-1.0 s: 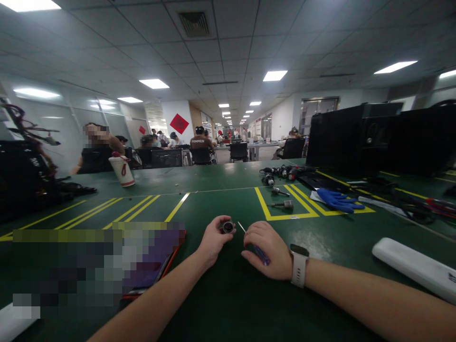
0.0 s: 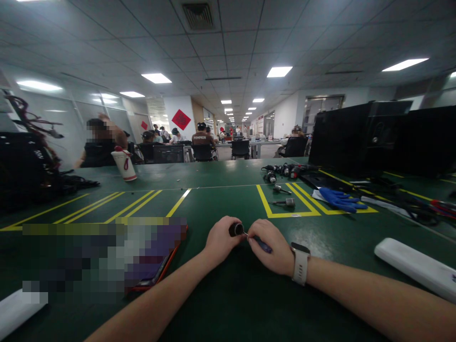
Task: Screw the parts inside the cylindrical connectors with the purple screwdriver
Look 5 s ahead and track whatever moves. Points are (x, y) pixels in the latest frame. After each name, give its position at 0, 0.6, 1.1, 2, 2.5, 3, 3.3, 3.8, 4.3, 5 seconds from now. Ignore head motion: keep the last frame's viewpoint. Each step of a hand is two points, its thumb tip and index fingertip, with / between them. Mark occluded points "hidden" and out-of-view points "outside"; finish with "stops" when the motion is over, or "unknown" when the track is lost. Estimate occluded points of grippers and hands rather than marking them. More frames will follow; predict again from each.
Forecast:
purple screwdriver: (258, 241) (260, 233) (264, 239) (262, 235) (257, 233) (256, 234) (257, 235) (254, 233) (257, 232) (257, 231)
cylindrical metal connector: (236, 229) (236, 233) (238, 239) (236, 236) stops
left hand: (243, 236)/(241, 226) (246, 241)/(240, 235) (244, 241)/(244, 243) (247, 240)/(243, 241) (246, 237)/(240, 237) (244, 235)/(239, 237) (243, 233)/(237, 234) (242, 233)/(237, 235) (247, 235)/(240, 236) (250, 240)/(242, 239)
right hand: (252, 241)/(250, 245) (254, 230)/(253, 237) (253, 237)/(255, 245) (253, 237)/(255, 244) (257, 227)/(255, 232) (257, 228)/(255, 233) (254, 231)/(254, 237) (256, 229)/(256, 233) stops

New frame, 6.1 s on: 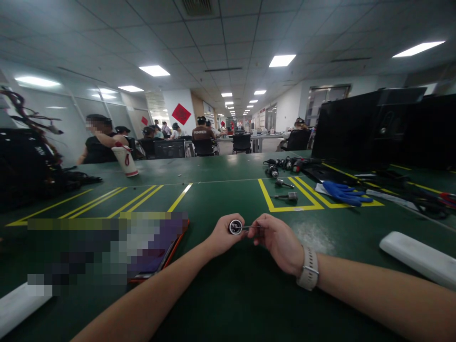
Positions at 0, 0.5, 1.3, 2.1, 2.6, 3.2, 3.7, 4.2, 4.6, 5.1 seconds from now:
purple screwdriver: (256, 228) (262, 232) (264, 234) (264, 227) (263, 225) (262, 225) (266, 228) (261, 223) (261, 224) (251, 233)
right hand: (258, 220)/(257, 225) (252, 230)/(252, 238) (254, 232)/(255, 241) (258, 224)/(258, 233) (263, 219)/(263, 226) (262, 220)/(261, 226) (258, 226)/(259, 234) (262, 218)/(262, 224) (260, 218)/(259, 225) (244, 239)/(242, 234)

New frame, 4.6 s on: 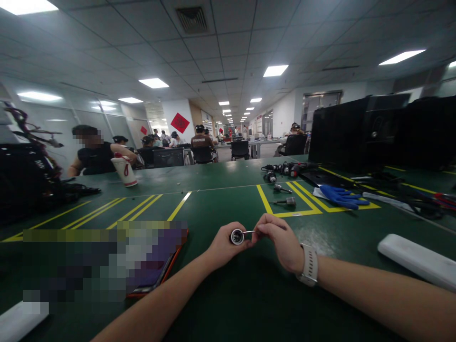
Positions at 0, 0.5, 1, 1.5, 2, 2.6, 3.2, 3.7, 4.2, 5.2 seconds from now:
purple screwdriver: (259, 232) (251, 241) (248, 220) (247, 193) hidden hidden hidden (275, 211) (249, 257) (267, 280)
cylindrical metal connector: (237, 237) (235, 237) (229, 224) (234, 198) (236, 199) (266, 183) (270, 197) stops
cylindrical metal connector: (289, 201) (289, 201) (289, 201) (289, 201) (289, 201) hidden hidden (265, 217) (232, 269) (217, 276)
left hand: (253, 244)/(246, 240) (243, 240)/(241, 240) (243, 238)/(240, 215) (246, 240)/(248, 228) (262, 260)/(267, 258) (266, 267)/(270, 266) (267, 268)/(269, 265) (250, 269)/(260, 260) (230, 282)/(240, 265) (243, 282)/(231, 279)
right hand: (258, 226)/(258, 233) (243, 247)/(242, 243) (244, 223)/(241, 220) (239, 200)/(240, 195) (246, 195)/(248, 191) (268, 190)/(270, 186) (277, 197)/(279, 191) (271, 218)/(269, 212) (236, 280)/(237, 260) (258, 283)/(244, 289)

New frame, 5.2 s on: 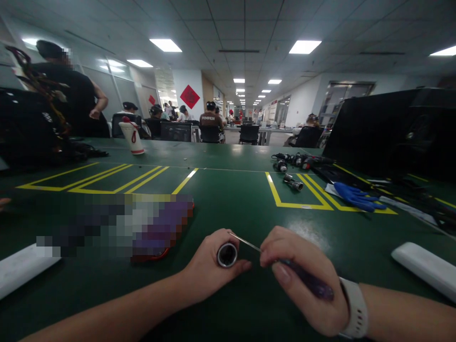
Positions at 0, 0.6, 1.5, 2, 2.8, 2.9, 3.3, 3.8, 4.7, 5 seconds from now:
purple screwdriver: (289, 269) (255, 248) (268, 220) (263, 229) (255, 226) (259, 227) (272, 251) (265, 259) (269, 251) (266, 252)
cylindrical metal connector: (227, 254) (237, 246) (226, 230) (216, 220) (225, 229) (223, 228) (222, 233) (225, 239) stops
left hand: (250, 263)/(237, 257) (241, 262)/(243, 264) (226, 219)/(227, 236) (216, 208)/(222, 218) (224, 233)/(229, 219) (224, 235)/(227, 219) (225, 243)/(231, 224) (232, 250)/(235, 231) stops
right hand: (277, 270)/(262, 274) (247, 254)/(238, 253) (259, 220)/(254, 220) (253, 234)/(253, 243) (247, 228)/(248, 237) (252, 226)/(252, 236) (257, 252)/(250, 249) (251, 259)/(242, 255) (255, 253)/(247, 252) (253, 253)/(246, 253)

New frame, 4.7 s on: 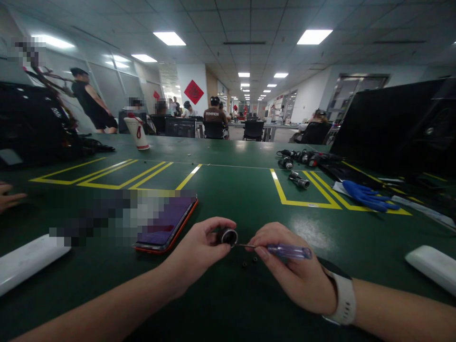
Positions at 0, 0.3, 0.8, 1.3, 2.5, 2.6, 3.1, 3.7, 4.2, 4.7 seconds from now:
purple screwdriver: (274, 250) (271, 250) (269, 250) (267, 251) (267, 270) stops
cylindrical metal connector: (228, 237) (228, 237) (228, 238) (227, 236) (227, 242) (226, 241) (228, 243) (231, 242) (232, 245) (231, 246)
left hand: (236, 248)/(238, 228) (236, 249)/(239, 228) (237, 250)/(240, 230) (232, 249)/(241, 231) (231, 244)/(238, 232) (229, 244)/(238, 232) (231, 245)/(240, 231) (232, 245)/(242, 232) (233, 245)/(244, 232) (234, 245)/(245, 235)
right hand: (259, 251)/(252, 250) (258, 251)/(250, 251) (257, 250)/(249, 250) (255, 253)/(248, 253) (253, 268)/(242, 264) stops

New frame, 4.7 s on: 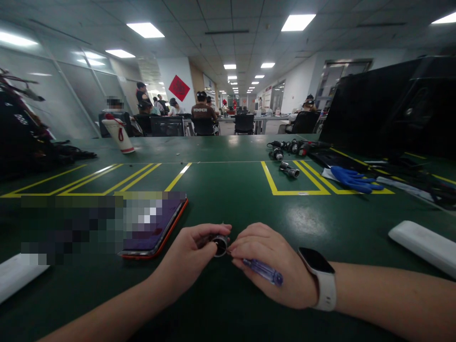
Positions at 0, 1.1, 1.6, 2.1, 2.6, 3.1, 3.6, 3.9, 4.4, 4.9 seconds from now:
purple screwdriver: (254, 265) (254, 263) (252, 262) (258, 231) (254, 226) (266, 236) (258, 272) (260, 282) (270, 256) (261, 226)
cylindrical metal connector: (219, 245) (219, 243) (219, 243) (216, 240) (218, 238) (218, 235) (218, 242) (217, 244) (216, 244) (220, 240)
left hand: (222, 243)/(233, 232) (223, 244)/(231, 231) (223, 242)/(231, 229) (224, 237)/(228, 227) (223, 237)/(229, 223) (222, 239)/(226, 221) (225, 241)/(229, 228) (224, 241)/(230, 230) (224, 239)/(229, 230) (224, 240)/(226, 225)
right hand: (239, 266)/(228, 263) (240, 265)/(231, 260) (238, 264)/(230, 261) (248, 238)/(249, 248) (242, 236)/(243, 243) (250, 239)/(243, 240) (241, 265)/(230, 265) (241, 273)/(232, 276) (249, 257)/(243, 263) (250, 232)/(252, 242)

